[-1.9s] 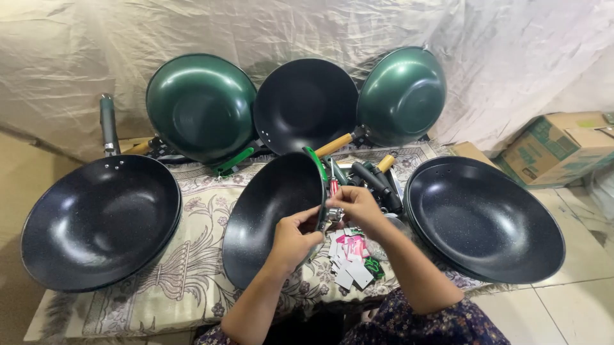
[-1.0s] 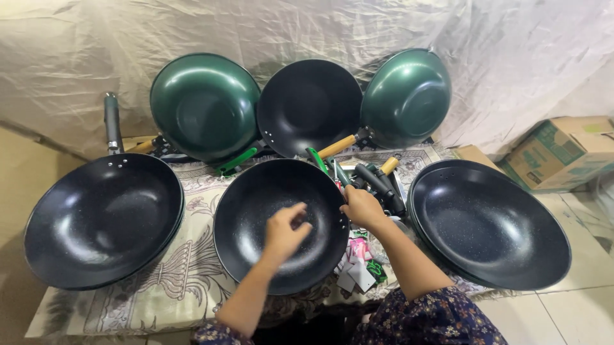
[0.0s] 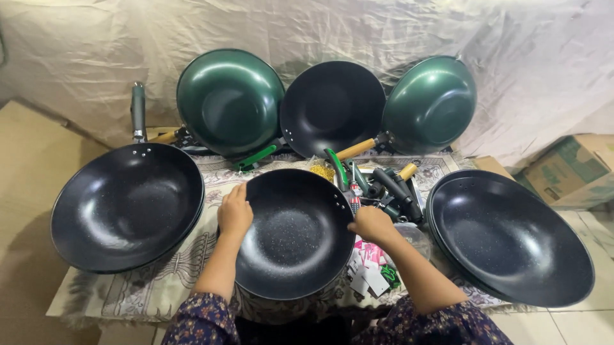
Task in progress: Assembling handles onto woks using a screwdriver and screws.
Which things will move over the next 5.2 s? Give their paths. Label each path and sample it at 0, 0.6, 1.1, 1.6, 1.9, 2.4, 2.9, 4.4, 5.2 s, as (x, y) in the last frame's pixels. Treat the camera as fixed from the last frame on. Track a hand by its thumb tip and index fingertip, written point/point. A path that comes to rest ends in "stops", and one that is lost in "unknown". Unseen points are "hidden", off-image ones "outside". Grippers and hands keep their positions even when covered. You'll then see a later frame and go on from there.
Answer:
black speckled wok with metal handle bracket: (290, 235) (286, 224) (283, 222) (282, 224) (282, 227) (284, 231) stops
red and white handled screwdriver: (355, 202) (355, 194) (355, 189) (355, 192) (355, 188) (356, 189) (354, 177) (274, 200) (269, 200)
left hand: (246, 203)/(245, 183) (218, 229)/(217, 212) (229, 248)/(217, 222) (235, 256)/(221, 226) (231, 244)/(207, 224) (227, 232)/(216, 214) (223, 235)/(213, 218) (240, 190)/(237, 186) (239, 192)/(236, 187)
right hand: (350, 227)/(360, 228) (346, 235)/(349, 211) (346, 209)/(345, 191) (343, 227)/(344, 188) (343, 214)/(339, 189) (339, 198)/(339, 189) (353, 186)/(357, 189) (275, 207)/(273, 196) (277, 215)/(272, 201)

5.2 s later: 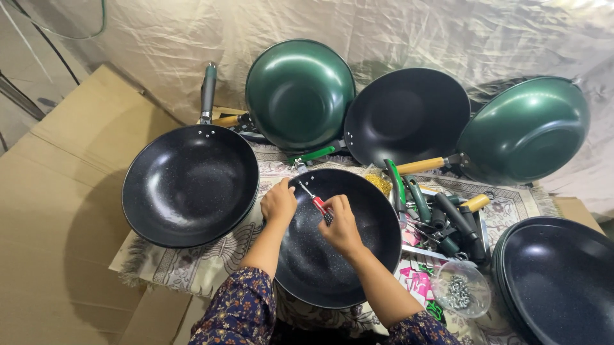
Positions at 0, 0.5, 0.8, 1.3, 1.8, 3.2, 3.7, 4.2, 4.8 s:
right hand: (326, 222)/(324, 207) (325, 218)/(328, 205) (323, 213)/(328, 202) (329, 217)/(330, 200) (320, 215)/(324, 201) (329, 209)/(332, 200) (326, 217)/(325, 202) (328, 216)/(332, 197) (328, 215)/(325, 203)

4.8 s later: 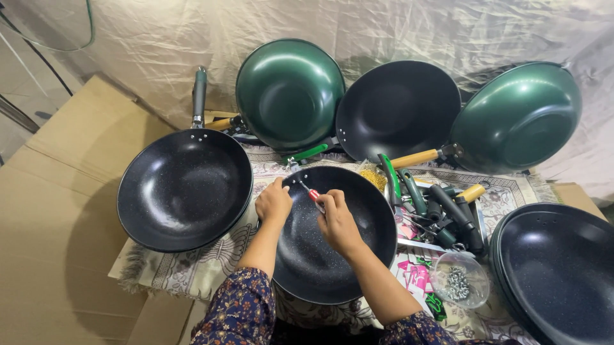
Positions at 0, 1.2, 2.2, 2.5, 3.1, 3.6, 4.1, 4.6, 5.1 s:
right hand: (322, 213)/(319, 201) (319, 214)/(321, 202) (323, 209)/(326, 200) (321, 209)/(325, 199) (324, 208)/(326, 200) (325, 207)/(326, 199) (325, 204)/(330, 194) (327, 205)/(329, 195) (317, 207)/(325, 197)

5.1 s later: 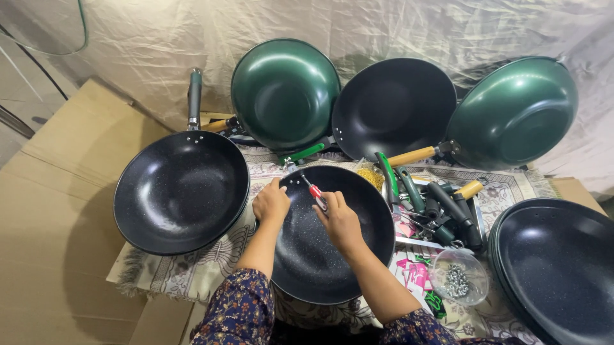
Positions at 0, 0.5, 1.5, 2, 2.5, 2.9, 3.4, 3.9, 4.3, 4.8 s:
red and white handled screwdriver: (316, 193) (317, 193) (320, 193) (386, 182) (417, 200) (413, 200) (404, 202) (406, 203) (409, 209) (409, 204)
left hand: (282, 189)/(280, 184) (282, 189)/(279, 184) (283, 189)/(280, 184) (346, 184)/(340, 185) (439, 206)/(430, 208) (437, 208)/(425, 206) (430, 221)/(420, 205) (300, 240)/(273, 210) (292, 270)/(256, 244) (274, 265)/(259, 227)
right hand: (315, 207)/(323, 197) (317, 207)/(324, 194) (319, 206)/(323, 198) (397, 180)/(396, 181) (415, 216)/(425, 215) (413, 223)/(418, 220) (408, 221)/(413, 213) (390, 220)/(392, 199) (390, 237)/(390, 202) (386, 221)/(386, 191)

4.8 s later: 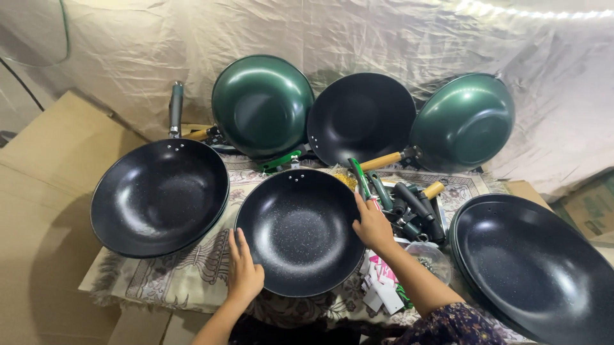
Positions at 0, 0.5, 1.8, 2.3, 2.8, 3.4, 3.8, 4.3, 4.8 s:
black speckled wok with metal handle bracket: (300, 233) (303, 230) (288, 231) stops
dark gray tubular wok handle: hidden hidden hidden hidden hidden (400, 193) (391, 194) (385, 207) (385, 201)
left hand: (251, 266)/(237, 229) (242, 246)/(241, 211) (346, 221)/(345, 197) (342, 213)/(350, 205) (362, 209)/(361, 207) (379, 216)/(384, 200) (387, 212)/(382, 185) (382, 217)/(391, 198) (384, 223)/(380, 204)
right hand: (357, 221)/(357, 193) (364, 205)/(365, 209) (361, 219)/(357, 194) (364, 214)/(359, 203) (398, 213)/(392, 199) (397, 202)/(400, 194) (386, 200)/(394, 185) (381, 216)/(385, 197) (384, 199)/(392, 187)

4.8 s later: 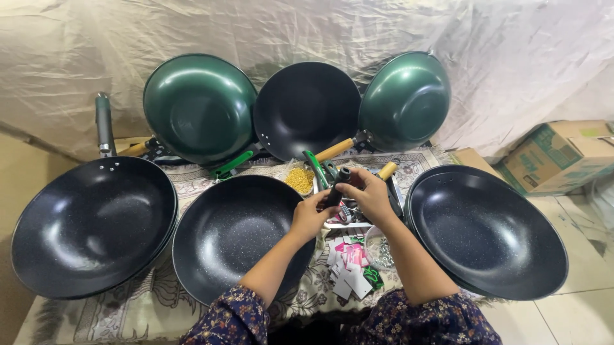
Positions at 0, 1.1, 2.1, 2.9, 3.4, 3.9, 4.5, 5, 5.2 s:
dark gray tubular wok handle: (338, 188) (340, 202) (331, 194) (344, 200) (343, 204) (342, 210) (343, 210) (339, 213) (337, 214)
left hand: (340, 210)/(334, 192) (337, 196)/(334, 189) (340, 219)/(332, 198) (324, 222)/(321, 198) (326, 233)/(325, 207) (326, 234)/(326, 208) stops
right hand: (335, 187)/(341, 174) (339, 179)/(342, 178) (330, 203)/(327, 182) (348, 208)/(341, 196) (349, 210)/(341, 201) (347, 209)/(340, 204) (343, 207)/(339, 204) (347, 228)/(338, 205) (342, 226)/(336, 209)

